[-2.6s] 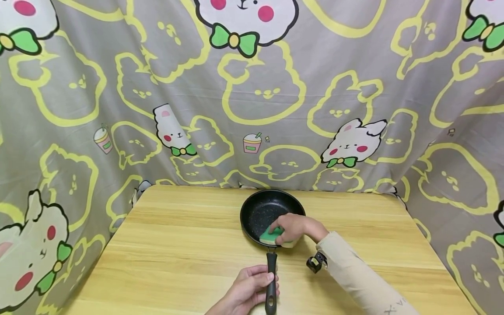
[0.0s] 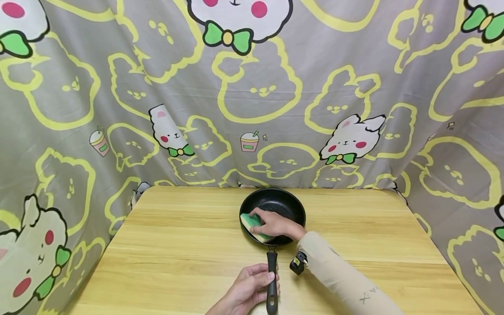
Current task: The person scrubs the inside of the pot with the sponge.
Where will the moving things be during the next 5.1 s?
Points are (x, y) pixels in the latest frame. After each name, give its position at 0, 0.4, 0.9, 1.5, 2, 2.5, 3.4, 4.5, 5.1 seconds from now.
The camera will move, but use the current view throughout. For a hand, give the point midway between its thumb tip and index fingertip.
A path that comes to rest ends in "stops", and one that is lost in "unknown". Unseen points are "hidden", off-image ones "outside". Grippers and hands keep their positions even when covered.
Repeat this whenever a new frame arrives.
green and yellow sponge: (256, 227) (254, 225) (254, 222) (254, 218) (255, 215) (258, 212) (269, 207) (282, 210) (284, 215)
right hand: (250, 224) (248, 222) (247, 218) (249, 213) (251, 211) (255, 210) (268, 209) (281, 213) (285, 219)

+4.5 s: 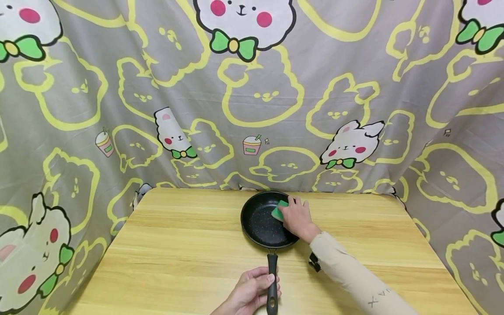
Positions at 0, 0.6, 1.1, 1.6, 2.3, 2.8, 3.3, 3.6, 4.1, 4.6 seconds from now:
green and yellow sponge: (283, 213) (284, 218) (284, 224) (282, 229) (277, 236) (269, 237) (265, 236) (262, 234) (258, 231) (255, 228)
right hand: (282, 215) (285, 221) (285, 228) (283, 232) (277, 239) (268, 240) (261, 236) (257, 233) (253, 230) (251, 226)

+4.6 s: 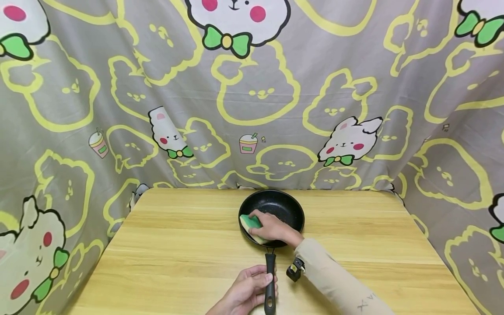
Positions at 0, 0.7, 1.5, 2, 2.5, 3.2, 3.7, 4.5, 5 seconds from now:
green and yellow sponge: (253, 227) (251, 224) (253, 219) (254, 216) (257, 211) (264, 207) (270, 206) (280, 211) (282, 218)
right hand: (249, 225) (246, 220) (248, 214) (251, 212) (256, 211) (263, 208) (269, 207) (280, 216) (282, 222)

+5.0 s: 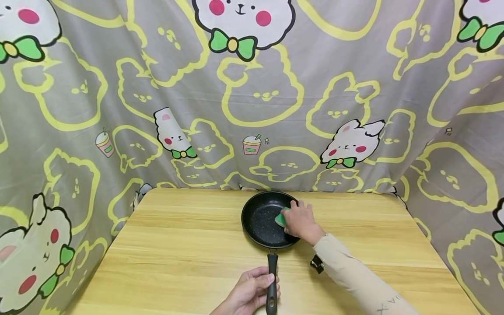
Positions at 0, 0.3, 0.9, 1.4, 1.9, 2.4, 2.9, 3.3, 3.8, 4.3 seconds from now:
green and yellow sponge: (284, 219) (284, 224) (282, 229) (281, 232) (280, 236) (281, 238) (287, 239) (294, 244) (306, 248) (316, 250)
right hand: (284, 223) (284, 228) (284, 233) (282, 236) (280, 240) (281, 242) (286, 241) (292, 243) (306, 243) (316, 244)

